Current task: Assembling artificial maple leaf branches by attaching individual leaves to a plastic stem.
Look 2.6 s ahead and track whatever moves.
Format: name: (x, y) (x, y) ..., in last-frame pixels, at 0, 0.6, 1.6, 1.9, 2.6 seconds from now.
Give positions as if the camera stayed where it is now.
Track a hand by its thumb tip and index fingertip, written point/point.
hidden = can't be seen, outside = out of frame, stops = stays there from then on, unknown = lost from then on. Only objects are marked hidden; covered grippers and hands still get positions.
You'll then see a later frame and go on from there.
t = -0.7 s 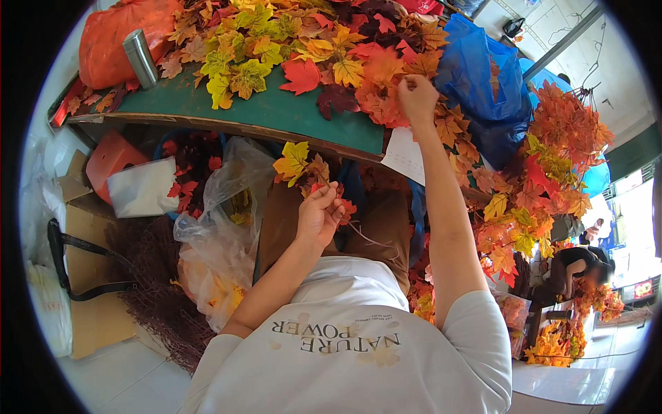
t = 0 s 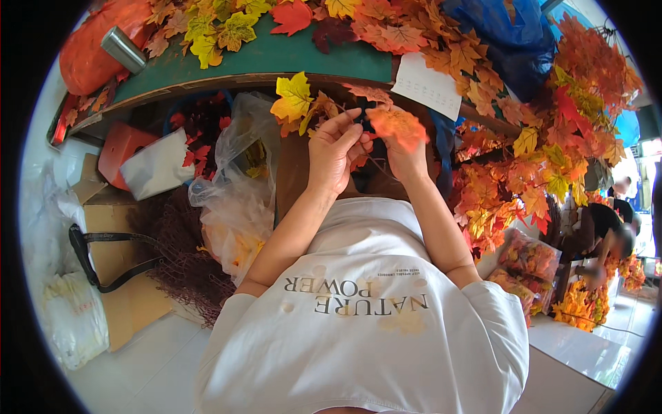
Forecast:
artificial maple branch with leaves: (323, 112) (325, 111) (328, 114) (327, 110) (304, 109)
orange maple leaf: (398, 126) (408, 128) (402, 136) (398, 133) (355, 110)
left hand: (358, 124)/(359, 112) (367, 133)/(363, 113) (368, 135)/(366, 116) (362, 132)/(359, 115) (322, 120)/(332, 125)
right hand: (379, 120)/(376, 110) (380, 122)/(373, 118) (376, 130)/(376, 124) (373, 135)/(369, 129) (332, 14)/(336, 14)

